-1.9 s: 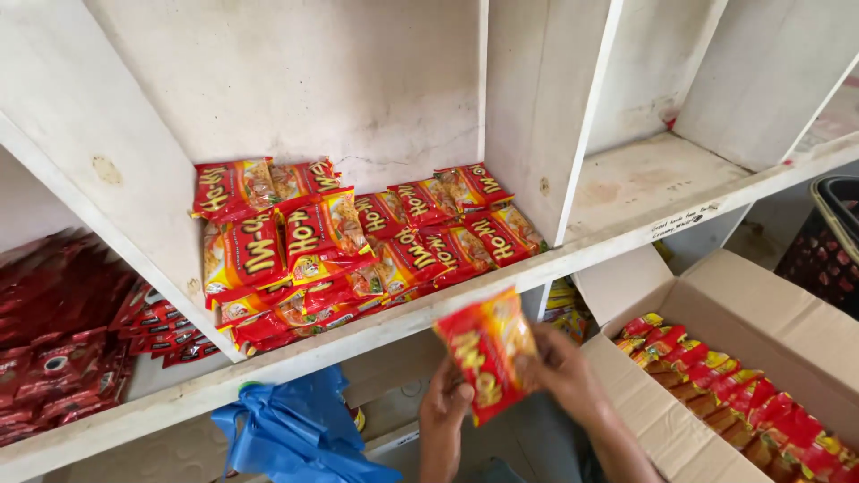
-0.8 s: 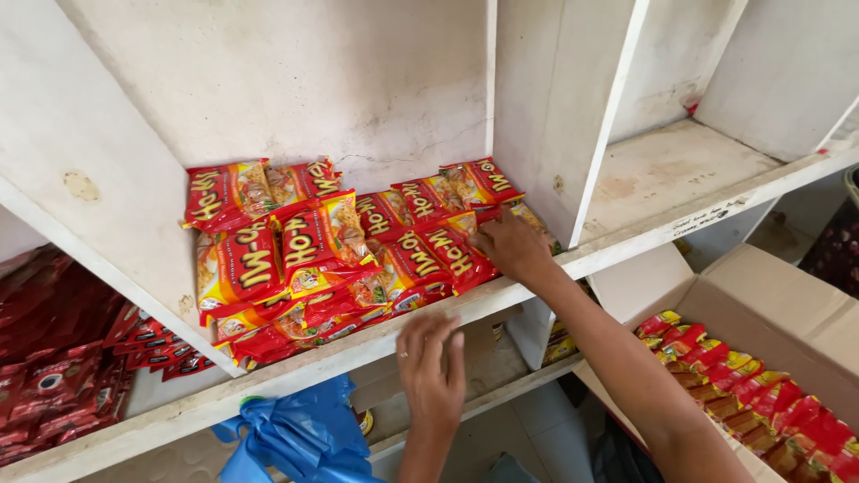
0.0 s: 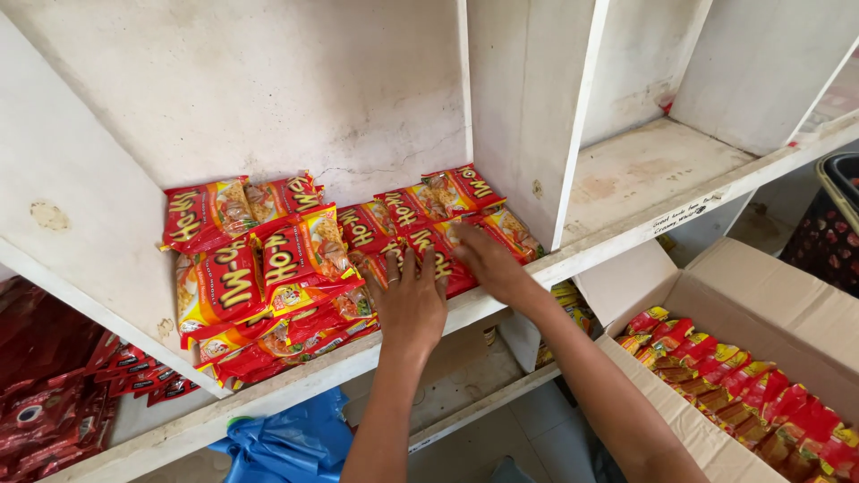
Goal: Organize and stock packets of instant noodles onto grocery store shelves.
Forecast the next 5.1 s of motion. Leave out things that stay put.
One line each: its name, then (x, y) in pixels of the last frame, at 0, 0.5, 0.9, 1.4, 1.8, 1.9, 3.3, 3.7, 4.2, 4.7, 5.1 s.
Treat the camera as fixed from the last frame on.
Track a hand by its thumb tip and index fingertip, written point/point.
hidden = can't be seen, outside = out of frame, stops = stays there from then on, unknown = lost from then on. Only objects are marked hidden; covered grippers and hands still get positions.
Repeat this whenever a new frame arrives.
red Ho-Mi noodle packet: hidden hidden hidden hidden hidden hidden (592, 401) (488, 420) (469, 432) stops
left hand: (439, 279)/(424, 248) (454, 255)/(433, 235) (464, 256)/(447, 230) (726, 468)/(731, 424) (709, 465)/(723, 422) (705, 462)/(721, 422) (529, 406)/(555, 394) (479, 436)/(462, 407) (421, 430)/(427, 432) (414, 434)/(414, 437) (413, 435)/(411, 437)
right hand: (457, 253)/(458, 228) (478, 280)/(474, 257) (726, 324)/(727, 311) (732, 392)/(731, 387) (739, 407)/(740, 406) (733, 394)/(735, 396) (603, 448)/(597, 424) (513, 407)/(512, 384) (499, 394)/(492, 392) (497, 394)/(496, 402) (504, 386)/(505, 393)

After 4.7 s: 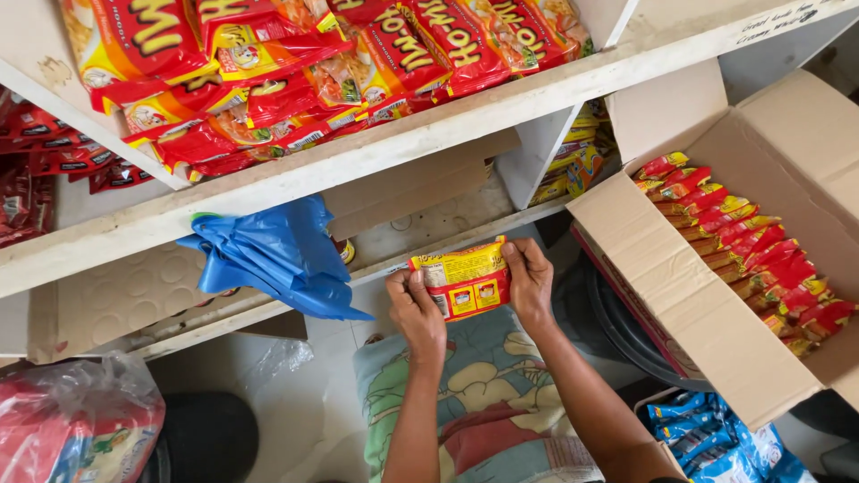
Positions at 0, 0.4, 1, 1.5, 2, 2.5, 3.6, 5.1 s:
red Ho-Mi noodle packet: (463, 280) (466, 278) (465, 260) (468, 285) (466, 301) (464, 306) (438, 285) (466, 307)
left hand: (416, 273)/(414, 276) (414, 274)/(411, 276) (412, 276)/(415, 273) (432, 300)/(413, 272) (415, 288)/(414, 291) (411, 289)/(418, 292) (441, 300)/(423, 283) (416, 289)/(423, 295)
right hand: (507, 246)/(503, 254) (515, 240)/(513, 248) (517, 251)/(514, 250) (509, 264)/(505, 252) (514, 255)/(512, 270) (504, 257)/(496, 271) (498, 283)/(489, 254) (503, 262)/(499, 275)

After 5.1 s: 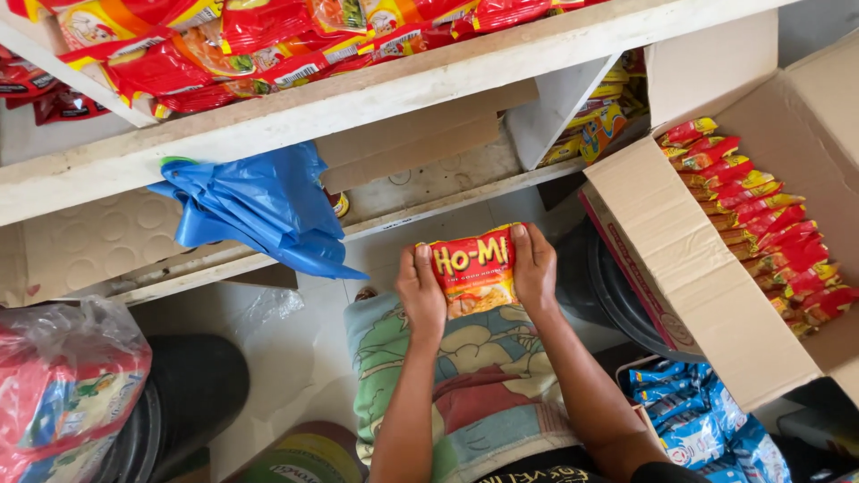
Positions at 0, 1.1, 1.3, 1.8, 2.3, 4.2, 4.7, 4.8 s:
red Ho-Mi noodle packet: (474, 271) (480, 265) (492, 260) (580, 169) outside outside stops
left hand: (423, 247)/(429, 255) (425, 239)/(438, 237) (431, 227)/(443, 220) (556, 179)/(543, 102) outside (488, 101)/(464, 29) (542, 243)/(546, 211) (548, 267)/(555, 240)
right hand: (518, 227)/(512, 241) (525, 229)/(509, 235) (544, 225)/(528, 232) (652, 187)/(670, 157) (646, 39)/(660, 5) (795, 329)/(782, 310) (699, 256)/(690, 239) (686, 218)/(674, 197)

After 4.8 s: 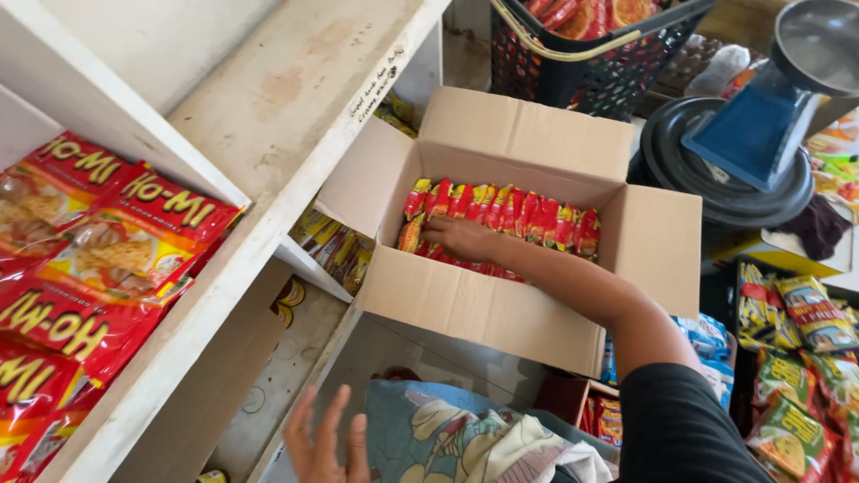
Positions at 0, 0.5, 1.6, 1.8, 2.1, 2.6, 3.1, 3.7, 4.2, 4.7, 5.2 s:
red Ho-Mi noodle packet: (411, 235) (405, 238) outside outside outside outside outside outside outside outside outside
left hand: (353, 417)/(336, 395) (347, 441)/(344, 422) outside outside outside outside outside outside outside outside outside
right hand: (443, 244)/(423, 238) (411, 246)/(403, 236) (281, 443)/(285, 433) (279, 445)/(287, 440) (292, 422)/(299, 420) (298, 430)/(309, 431) (313, 413)/(318, 418) (331, 436)/(318, 431) (320, 422)/(313, 419) (294, 414)/(300, 409) (258, 439)/(239, 420)

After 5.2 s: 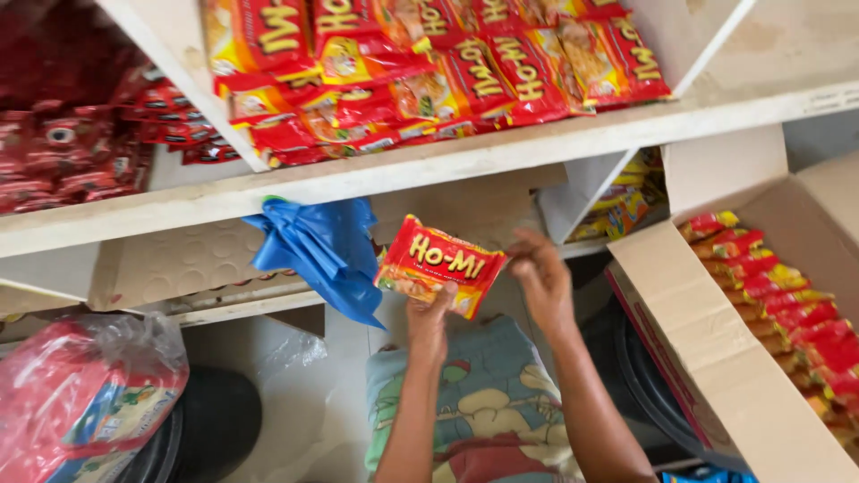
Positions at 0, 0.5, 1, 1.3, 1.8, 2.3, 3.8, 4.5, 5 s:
red Ho-Mi noodle packet: (440, 266) (451, 269) (457, 264) (457, 248) (457, 252) (444, 299) (468, 276) (465, 280) (474, 286)
left hand: (454, 288)/(441, 270) (413, 262)/(413, 252) (412, 258)/(418, 258) (404, 280)/(415, 266) (406, 290)/(421, 279) (412, 248)/(431, 248) (421, 266)/(424, 273) (423, 266)/(423, 279) (429, 269)/(430, 274)
right hand: (515, 260)/(516, 238) (485, 262)/(483, 254) (498, 245)/(494, 247) (520, 253)/(507, 246) (513, 259)/(512, 262) (486, 301)/(489, 279) (514, 256)/(512, 262) stops

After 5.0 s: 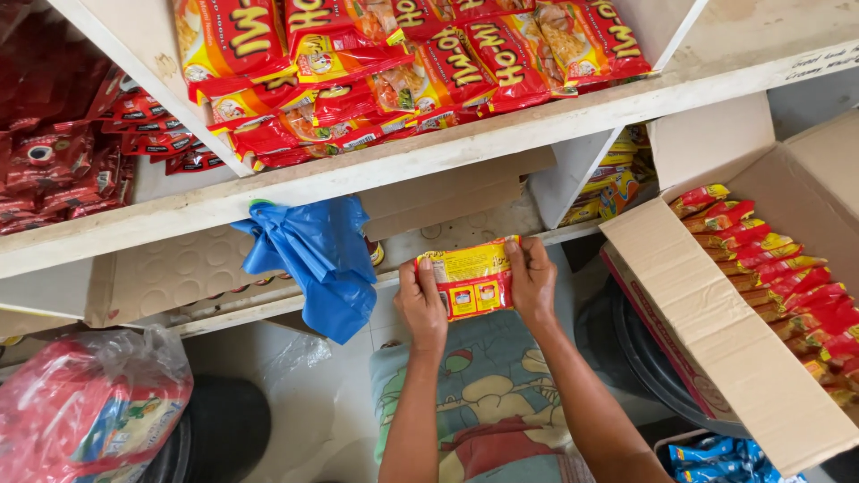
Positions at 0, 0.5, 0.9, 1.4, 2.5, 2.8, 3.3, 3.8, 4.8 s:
red Ho-Mi noodle packet: (471, 279) (484, 266) (460, 280) (474, 274) (517, 222) (514, 94) (418, 5) (409, 16) (404, 7)
left hand: (425, 264)/(426, 269) (442, 263)/(429, 248) (439, 286)/(467, 272) (418, 283)/(458, 271) (496, 245)/(486, 222) (488, 174)/(449, 131) (483, 108)/(459, 61) (438, 94)/(393, 12) (535, 257)/(543, 217)
right hand: (509, 245)/(512, 257) (512, 249)/(505, 245) (503, 269)/(500, 254) (521, 251)/(518, 253) (529, 251)/(530, 224) (544, 121)/(540, 105) (441, 7)/(462, 1) (434, 47)/(432, 8) (518, 101)/(510, 70)

